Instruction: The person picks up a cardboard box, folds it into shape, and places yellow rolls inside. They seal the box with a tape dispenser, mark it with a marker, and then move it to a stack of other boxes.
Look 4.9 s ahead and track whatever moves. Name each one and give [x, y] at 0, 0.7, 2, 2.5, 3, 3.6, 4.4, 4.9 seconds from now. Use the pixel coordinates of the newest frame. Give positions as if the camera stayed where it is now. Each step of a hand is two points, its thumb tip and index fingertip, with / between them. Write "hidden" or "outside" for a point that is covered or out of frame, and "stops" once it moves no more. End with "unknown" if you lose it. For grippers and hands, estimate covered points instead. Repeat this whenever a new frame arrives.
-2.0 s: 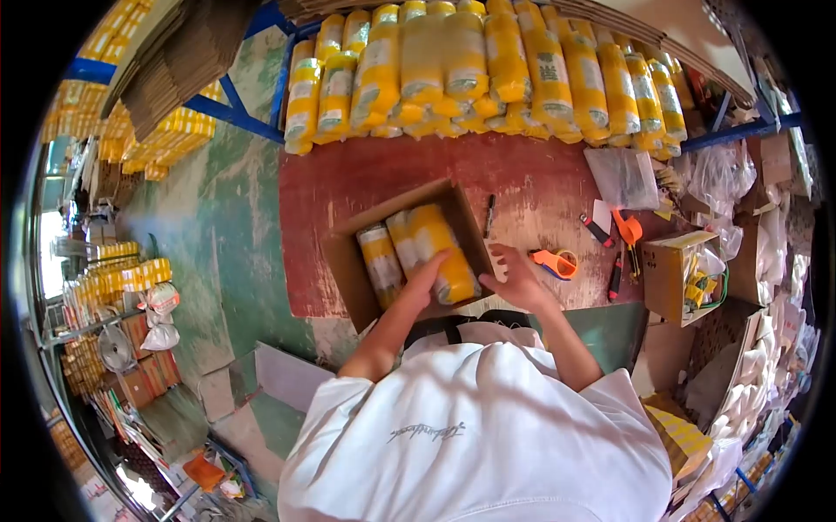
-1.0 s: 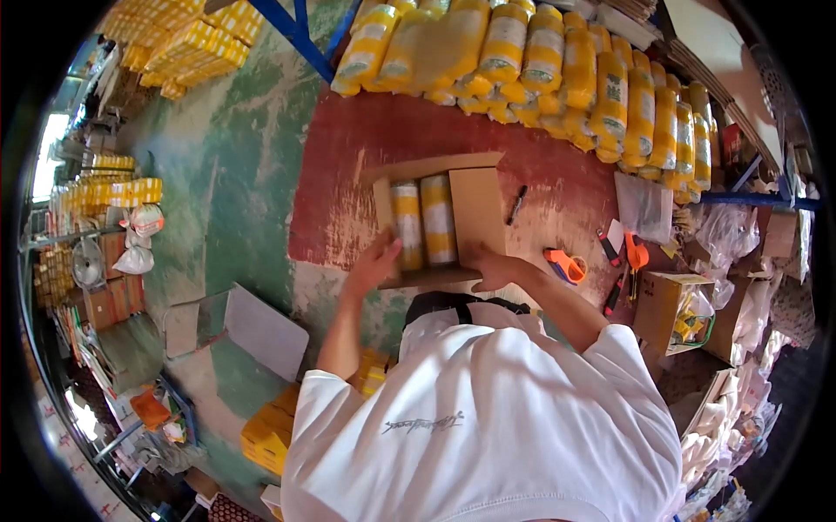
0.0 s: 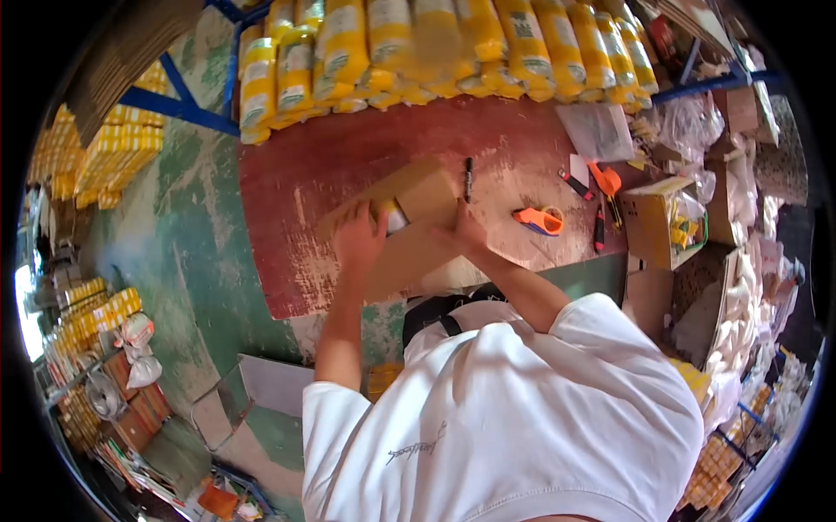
orange and blue tape dispenser: [539, 221] [538, 218] [382, 246] [408, 235] [414, 233] [412, 233] [447, 216] [470, 209]
left hand: [385, 216]/[366, 200] [404, 256]/[395, 242] [358, 242]/[366, 245] [310, 265]/[315, 264] [339, 254]/[341, 254] [366, 264]/[340, 249] [429, 245]/[388, 230] [478, 234]/[433, 211]
right hand: [436, 231]/[463, 196] [530, 228]/[544, 225] [382, 254]/[407, 247] [406, 240]/[428, 231] [413, 239]/[435, 230] [412, 240]/[429, 224] [446, 225]/[469, 210] [470, 217]/[492, 207]

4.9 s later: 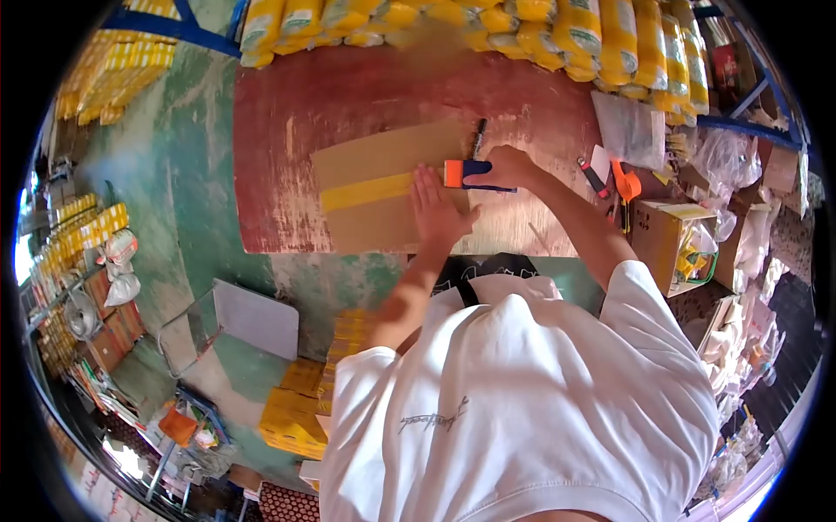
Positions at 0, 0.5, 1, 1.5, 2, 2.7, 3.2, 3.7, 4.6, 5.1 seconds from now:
brown cardboard box: [392, 187] [393, 186] [397, 195] [413, 221] [346, 185] [337, 176] [340, 175] [359, 166] [369, 152] [367, 171]
orange and blue tape dispenser: [470, 175] [500, 173] [490, 165] [476, 157] [437, 124] [460, 139] [426, 150] [422, 132] [438, 226] [457, 188]
left hand: [473, 204]/[429, 167] [475, 199]/[459, 167] [355, 237]/[355, 233] [376, 285]/[384, 269] [288, 235]/[315, 245] [275, 215]/[285, 213] [317, 235]/[331, 227] [374, 231]/[380, 215] [403, 220]/[351, 178] [431, 190]/[357, 202]
right hand: [468, 183]/[496, 178] [499, 179]/[516, 181] [488, 176]/[496, 166] [477, 167]/[483, 159] [421, 98]/[416, 108] [446, 110]/[445, 128] [430, 121]/[419, 137] [421, 104]/[420, 122] [431, 197]/[418, 217] [433, 173]/[454, 185]

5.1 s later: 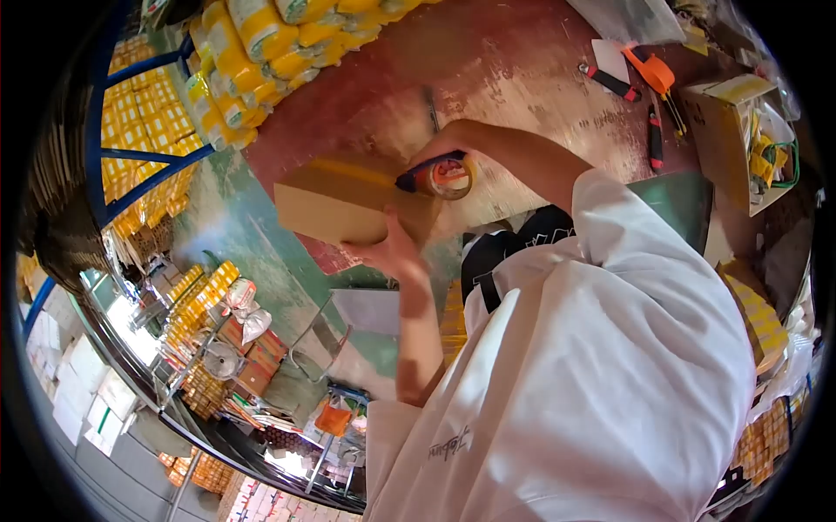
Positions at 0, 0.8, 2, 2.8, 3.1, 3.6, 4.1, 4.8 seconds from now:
brown cardboard box: [353, 200] [373, 210] [371, 187] [369, 198] [366, 198] [380, 193] [372, 202] [353, 208]
orange and blue tape dispenser: [440, 174] [468, 200] [476, 218] [502, 190] [565, 139] [566, 119] stops
left hand: [389, 205]/[343, 239] [389, 196]/[395, 190] [385, 208]/[336, 167] [426, 200]/[456, 172] [384, 194]/[408, 164] [319, 286]/[332, 262] [321, 236]/[330, 219] [328, 192]/[346, 190]
right hand: [409, 171]/[435, 172] [458, 174]/[468, 202] [454, 195]/[460, 215] [494, 201]/[523, 204] [560, 151]/[577, 150] [566, 138]/[575, 121] [398, 119]/[392, 127] [327, 177]/[352, 176]

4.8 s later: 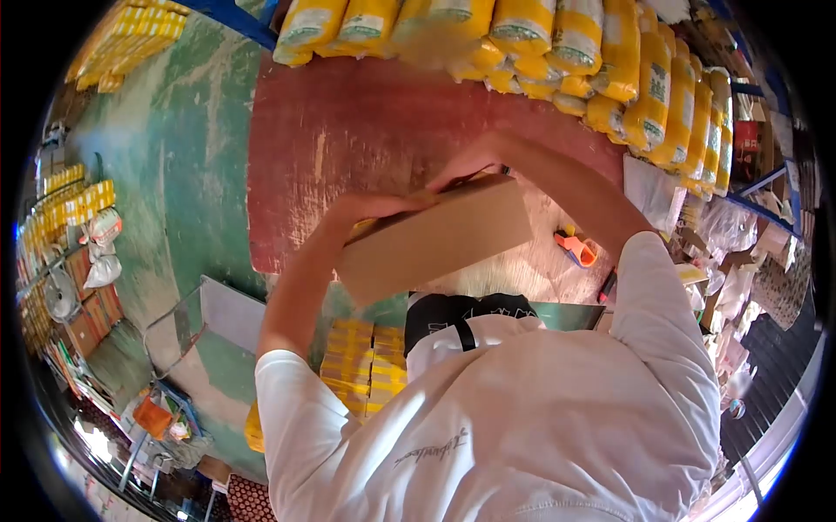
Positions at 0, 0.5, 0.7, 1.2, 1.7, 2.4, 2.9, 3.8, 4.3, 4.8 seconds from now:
brown cardboard box: [434, 238] [430, 237] [435, 236] [445, 245] [470, 257] [485, 290] [485, 290] [489, 291] [471, 254] [478, 244]
orange and blue tape dispenser: [576, 248] [576, 248] [576, 248] [576, 248] [580, 246] [545, 311] [554, 271] [541, 267] [535, 259] [539, 249]
left hand: [423, 204]/[413, 208] [353, 272]/[361, 253] [374, 289]/[388, 275] [408, 286]/[396, 262] [450, 313]/[429, 289] [510, 290]/[508, 291] [399, 261]/[401, 263] [506, 307]/[486, 273] [458, 323]/[436, 299] [501, 302]/[477, 288]
right hand: [432, 189]/[443, 203] [502, 217]/[503, 192] [517, 185]/[503, 176] [560, 271]/[582, 259] [570, 254]/[580, 250] [546, 338]/[560, 319] [553, 289]/[571, 277] [540, 285]/[561, 271] [532, 272]/[544, 268] [534, 254]/[539, 259]

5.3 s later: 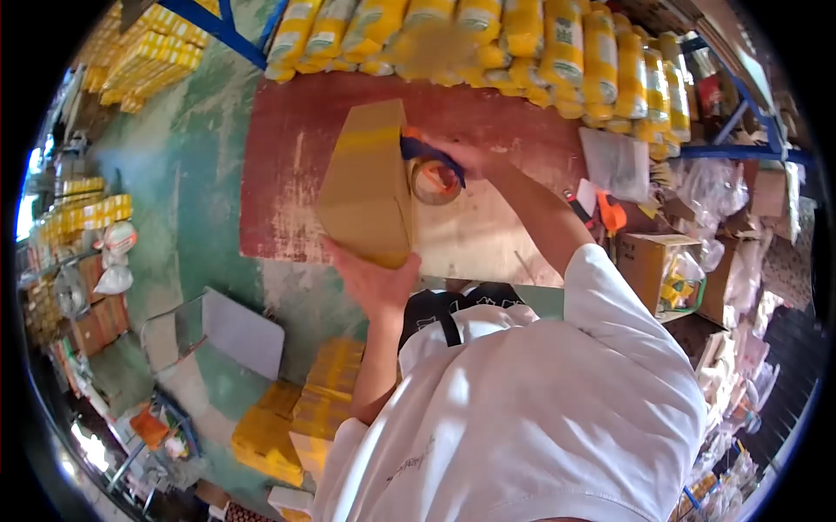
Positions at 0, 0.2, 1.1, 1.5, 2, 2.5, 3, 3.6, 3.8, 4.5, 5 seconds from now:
brown cardboard box: [368, 183] [368, 153] [372, 107] [370, 117] [351, 168] [354, 182] [359, 173] [350, 180] [352, 178] [326, 171] [341, 170]
orange and blue tape dispenser: [432, 170] [427, 136] [436, 149] [417, 215] [449, 193] [446, 191] [439, 227] [417, 173] [411, 208] [423, 222] [437, 220]
left hand: [415, 248]/[328, 233] [418, 198]/[341, 174] [400, 109]/[355, 72] [370, 110]/[332, 93] [360, 170]/[356, 167] [358, 221]/[364, 155] [357, 200]/[388, 134] [381, 165]/[333, 118] [382, 164]/[340, 118] [305, 183]/[296, 111] [343, 200]/[403, 155]
right hand: [424, 138]/[421, 163] [416, 104]/[416, 128] [429, 119]/[425, 141] [427, 187]/[413, 206] [448, 162]/[447, 187] [442, 156]/[448, 183] [442, 192]/[432, 213] [420, 141]/[414, 164] [410, 177]/[396, 194] [412, 192]/[416, 211] [434, 190]/[434, 212]

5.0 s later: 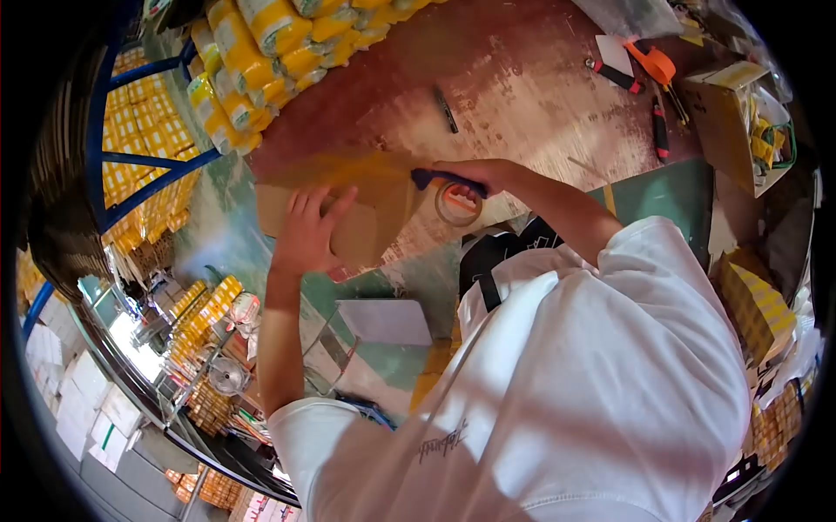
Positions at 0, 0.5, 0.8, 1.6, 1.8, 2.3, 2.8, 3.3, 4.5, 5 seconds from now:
brown cardboard box: [340, 205] [352, 195] [351, 196] [347, 201] [347, 201] [344, 191] [340, 193] [364, 194] stops
orange and blue tape dispenser: [452, 193] [458, 223] [433, 240] [548, 182] [566, 181] [541, 172] [447, 157] [357, 230] [411, 178] [424, 167]
left hand: [344, 251]/[354, 188] [365, 218]/[325, 157] [366, 220]/[324, 162] [426, 200]/[451, 169] [394, 216]/[419, 184] [356, 238]/[381, 209] [281, 239]/[286, 215] [303, 220]/[309, 198] [296, 237]/[304, 231] [304, 240]/[284, 236]
right hand: [429, 166]/[445, 186] [442, 192]/[444, 219] [411, 213]/[413, 240] [533, 173]/[549, 193] [556, 164]/[570, 185] [529, 162]/[556, 176] [457, 123]/[446, 142] [336, 215]/[356, 209] [382, 198]/[426, 151] [399, 184]/[439, 144]

